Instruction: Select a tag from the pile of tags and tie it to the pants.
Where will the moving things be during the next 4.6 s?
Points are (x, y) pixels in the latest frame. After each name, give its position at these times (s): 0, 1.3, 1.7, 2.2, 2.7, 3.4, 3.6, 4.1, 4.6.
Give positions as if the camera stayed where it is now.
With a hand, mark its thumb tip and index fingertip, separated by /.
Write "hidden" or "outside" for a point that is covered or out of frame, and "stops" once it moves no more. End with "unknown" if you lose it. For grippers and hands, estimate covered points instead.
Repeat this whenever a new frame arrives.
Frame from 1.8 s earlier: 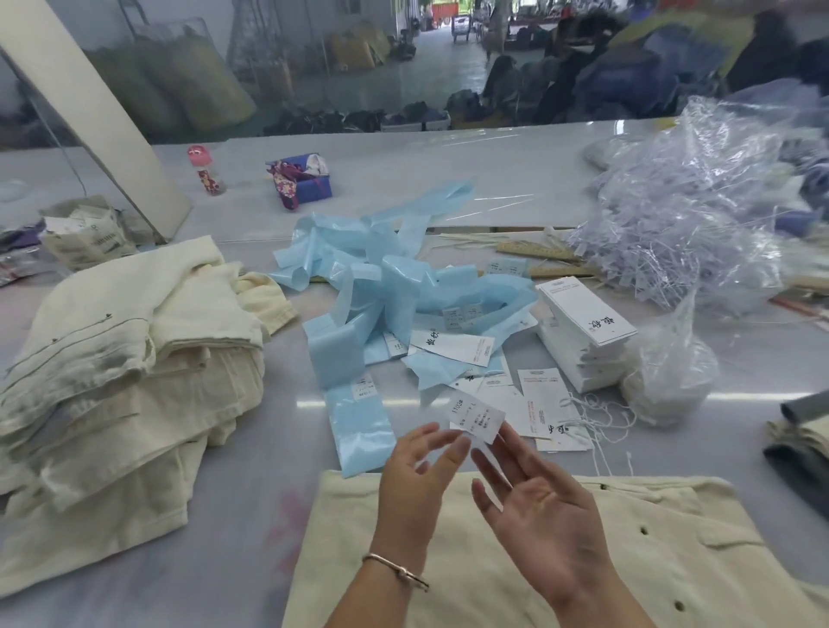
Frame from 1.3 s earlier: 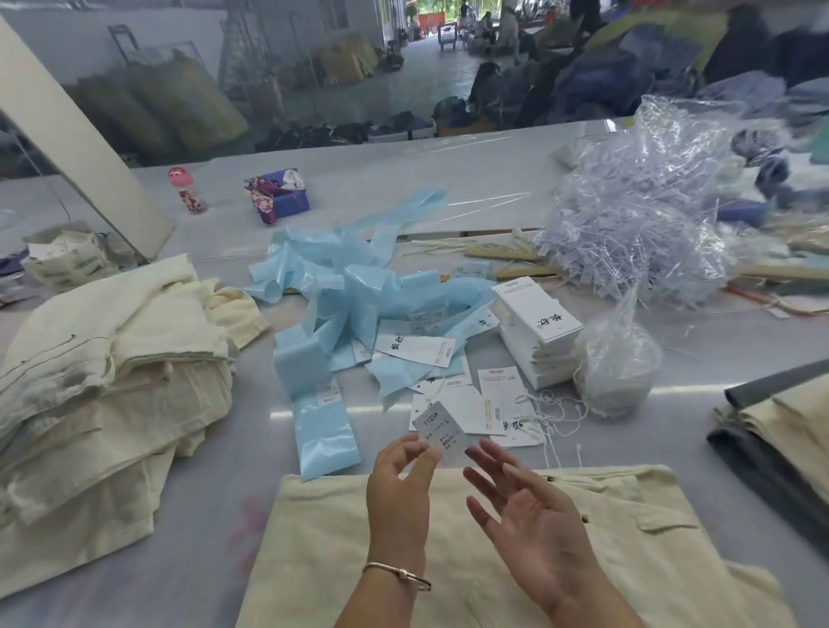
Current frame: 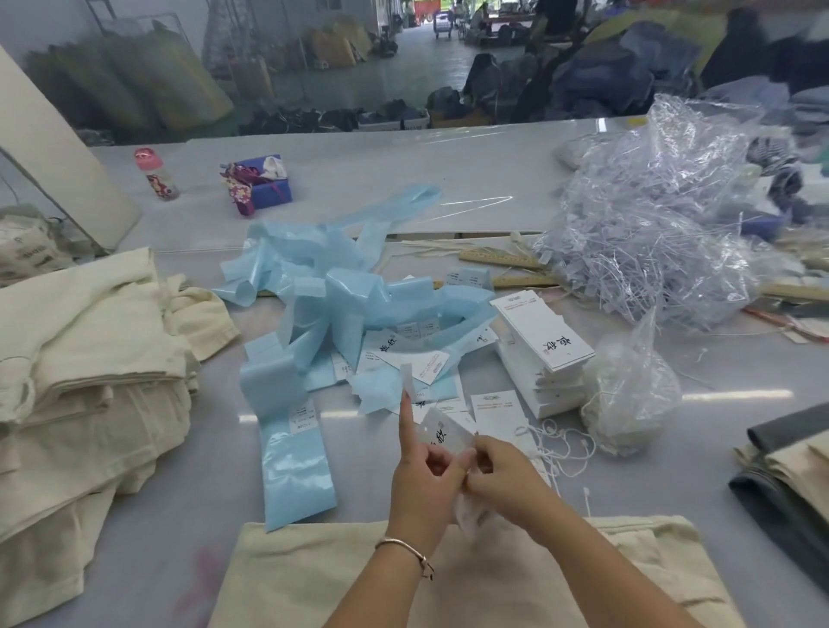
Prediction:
small white sticker label: (407, 381) (328, 384) (384, 432) (500, 535) outside outside outside outside (600, 626)
white paper hang tag: (453, 466) (416, 469) (455, 533) (539, 560) (537, 601) (555, 616) (558, 610) (548, 595) (553, 588)
left hand: (472, 451)/(405, 388) (395, 467)/(331, 399) (457, 548)/(392, 442) (477, 583)/(483, 563) outside outside outside outside/(533, 612) outside
right hand: (463, 475)/(472, 472) (480, 455)/(478, 443) (469, 528)/(447, 534) outside/(539, 560) outside/(558, 604) outside/(578, 619) outside/(585, 611) outside/(573, 590) outside/(576, 569)

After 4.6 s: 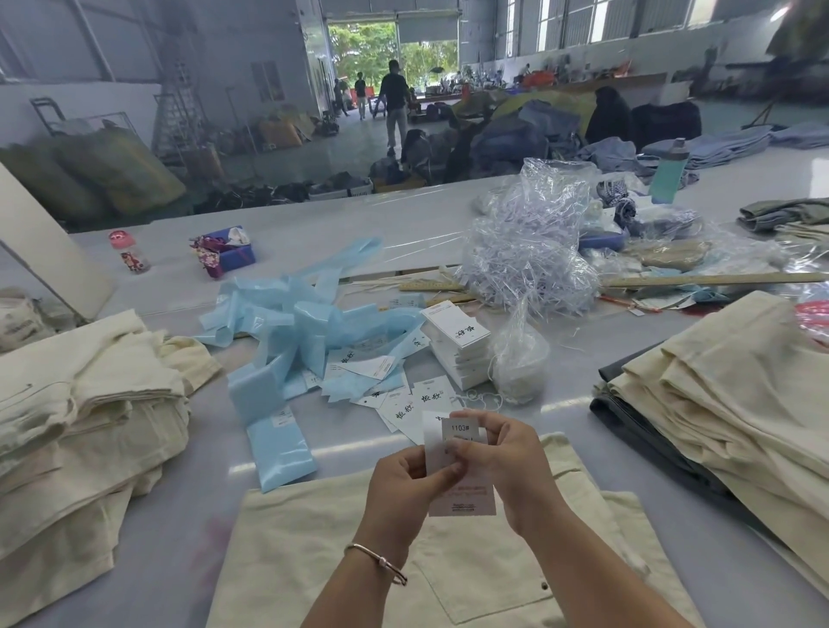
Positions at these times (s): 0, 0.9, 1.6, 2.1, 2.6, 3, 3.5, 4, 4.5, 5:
small white sticker label: (461, 439) (470, 488) (417, 501) (450, 490) (478, 512) (454, 554) (455, 556) (473, 551) (476, 554) (495, 559)
white paper hang tag: (459, 464) (470, 491) (417, 513) (451, 499) (478, 516) (453, 561) (450, 563) (467, 554) (471, 557) (492, 563)
thin white tag string: hidden hidden (476, 431) (508, 433) (547, 479) (546, 488) (502, 476) (481, 474) (483, 483) (492, 486)
left hand: (469, 468)/(465, 456) (472, 475)/(474, 469) (413, 475)/(420, 491) (446, 469)/(469, 475) (475, 489)/(503, 496) (465, 530)/(449, 491) (451, 484)/(453, 492) (464, 477)/(484, 474) (471, 480)/(488, 488) (467, 478)/(499, 485)
right hand: (447, 447)/(449, 417) (476, 453)/(468, 455) (490, 435)/(491, 443) (504, 431)/(504, 431) (525, 472)/(512, 486) (521, 463)/(513, 486) (493, 478)/(482, 502) (487, 483)/(519, 496) (492, 490)/(520, 500) (497, 493)/(529, 503)

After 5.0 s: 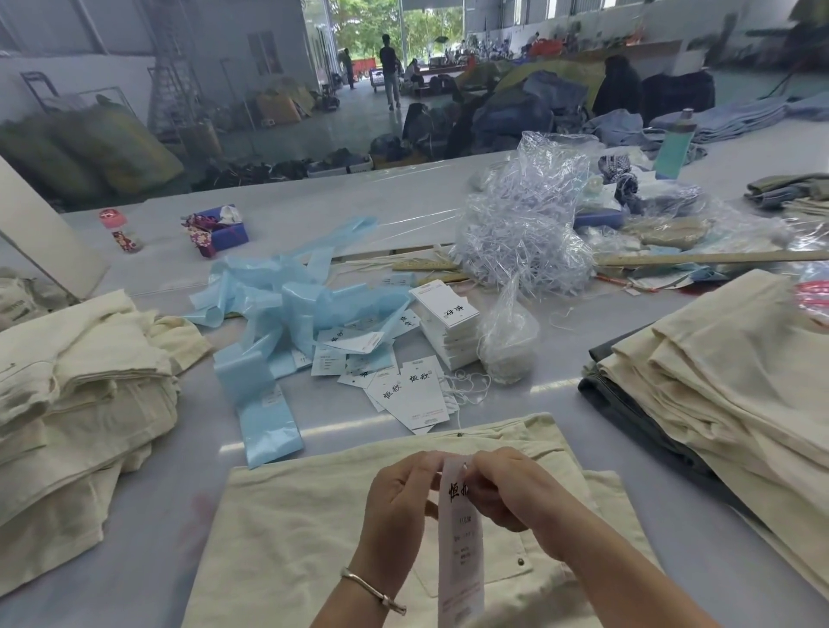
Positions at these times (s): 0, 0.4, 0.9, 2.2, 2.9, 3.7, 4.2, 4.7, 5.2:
white paper hang tag: (461, 541) (514, 541) (616, 515) (614, 424) (614, 424) (565, 451) (609, 449) (569, 459) (572, 460)
thin white tag string: (465, 466) (516, 471) (631, 449) (549, 442) (543, 436) (538, 420) (534, 438) (550, 427) (552, 426)
left hand: (439, 458)/(471, 465) (506, 466)/(511, 479) (623, 444)/(620, 450) (538, 438)/(537, 440) (537, 434)/(538, 433) (532, 407)/(536, 401) (524, 426)/(529, 430) (547, 432)/(555, 437) (546, 433)/(557, 438)
right hand: (471, 473)/(501, 483) (527, 476)/(558, 490) (632, 460)/(667, 474) (549, 443)/(547, 455) (543, 442)/(543, 450) (552, 450)/(552, 449) (535, 455)/(533, 454) (548, 428)/(552, 435) (548, 426)/(549, 429)

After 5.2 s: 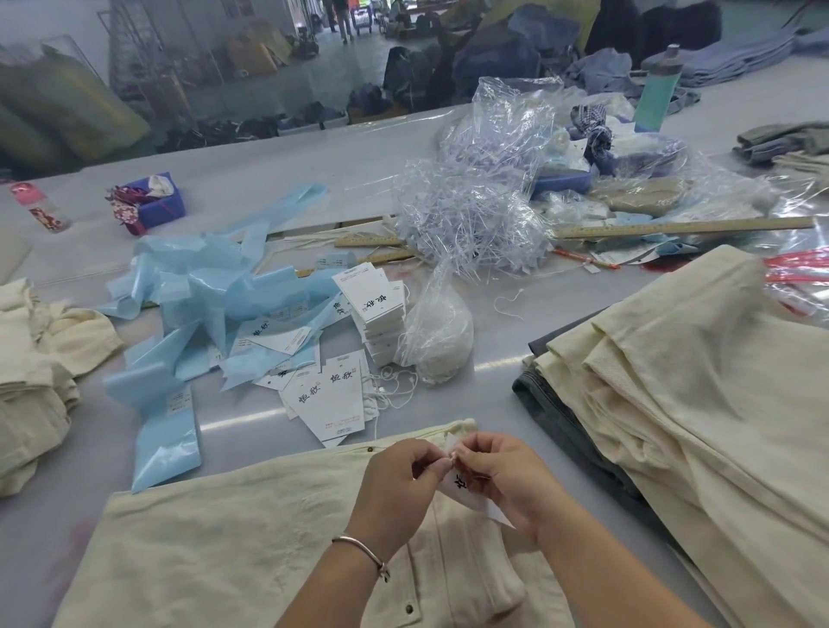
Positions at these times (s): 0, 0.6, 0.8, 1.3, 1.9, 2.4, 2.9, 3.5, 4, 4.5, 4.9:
white paper hang tag: (475, 492) (481, 490) (480, 490) (485, 485) (482, 488) (509, 497) (533, 576) hidden hidden hidden hidden
thin white tag string: (453, 453) (453, 455) (455, 452) (454, 452) (432, 457) hidden hidden hidden hidden hidden hidden
beige pants: (311, 544) (311, 544) (311, 544) (311, 544) (311, 544) (284, 607) outside outside outside outside outside
left hand: (448, 460)/(452, 472) (449, 456)/(446, 468) (450, 454)/(447, 465) (452, 460)/(451, 472) (447, 462)/(432, 450) (121, 609)/(58, 591) (79, 620)/(48, 619) (565, 300)/(537, 332) (772, 287)/(721, 267) (783, 449)/(756, 433) (587, 364)/(607, 366)
right hand: (451, 451)/(449, 456) (452, 454)/(451, 462) (454, 453)/(452, 458) (455, 450)/(454, 461) (466, 459)/(463, 446) (348, 518)/(398, 439) (343, 555)/(376, 544) unknown

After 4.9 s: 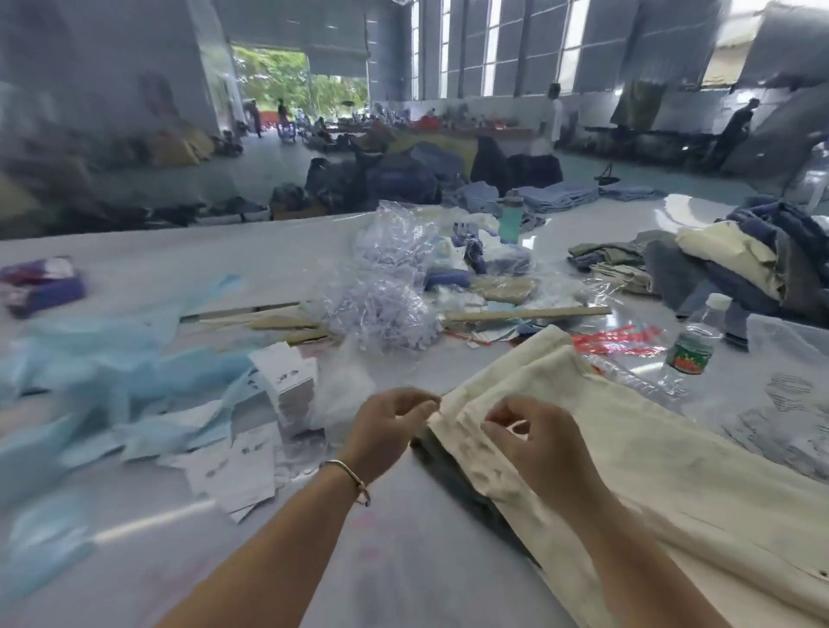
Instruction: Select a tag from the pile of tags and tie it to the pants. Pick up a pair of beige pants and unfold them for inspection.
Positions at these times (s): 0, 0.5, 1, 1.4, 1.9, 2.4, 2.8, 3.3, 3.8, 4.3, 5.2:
beige pants: outside outside outside outside outside outside outside outside outside outside (261, 542)
left hand: (432, 407)/(443, 406) outside outside outside outside outside outside unknown
right hand: (482, 425)/(485, 431) outside outside outside outside outside outside outside outside outside (81, 594)/(129, 529)

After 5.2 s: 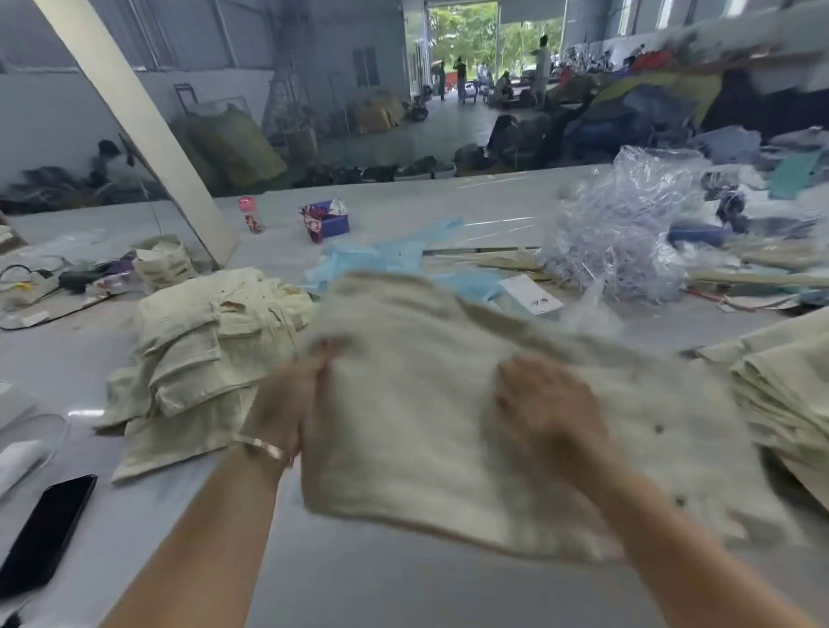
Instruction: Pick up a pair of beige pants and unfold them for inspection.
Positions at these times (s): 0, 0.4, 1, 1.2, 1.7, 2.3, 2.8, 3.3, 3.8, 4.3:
beige pants: (518, 427) (499, 515) (472, 516) (469, 510) (474, 500) (477, 499) (478, 505) (470, 506) (481, 487) (481, 487)
left hand: (337, 346)/(345, 343) (377, 500)/(379, 484) (423, 507)/(413, 474) (427, 504)/(412, 474) (578, 498)/(566, 481) (569, 489)/(583, 488) (568, 489)/(580, 488) (550, 481)/(556, 481) (562, 487)/(567, 497) (365, 427)/(371, 426)
right hand: (493, 390)/(497, 366) (467, 523)/(470, 493) (587, 487)/(641, 485) (609, 487)/(630, 485) (577, 518)/(560, 517) (667, 496)/(650, 487) (656, 493)/(676, 490) (639, 489)/(626, 492) (636, 439)/(649, 448) (445, 399)/(441, 395)

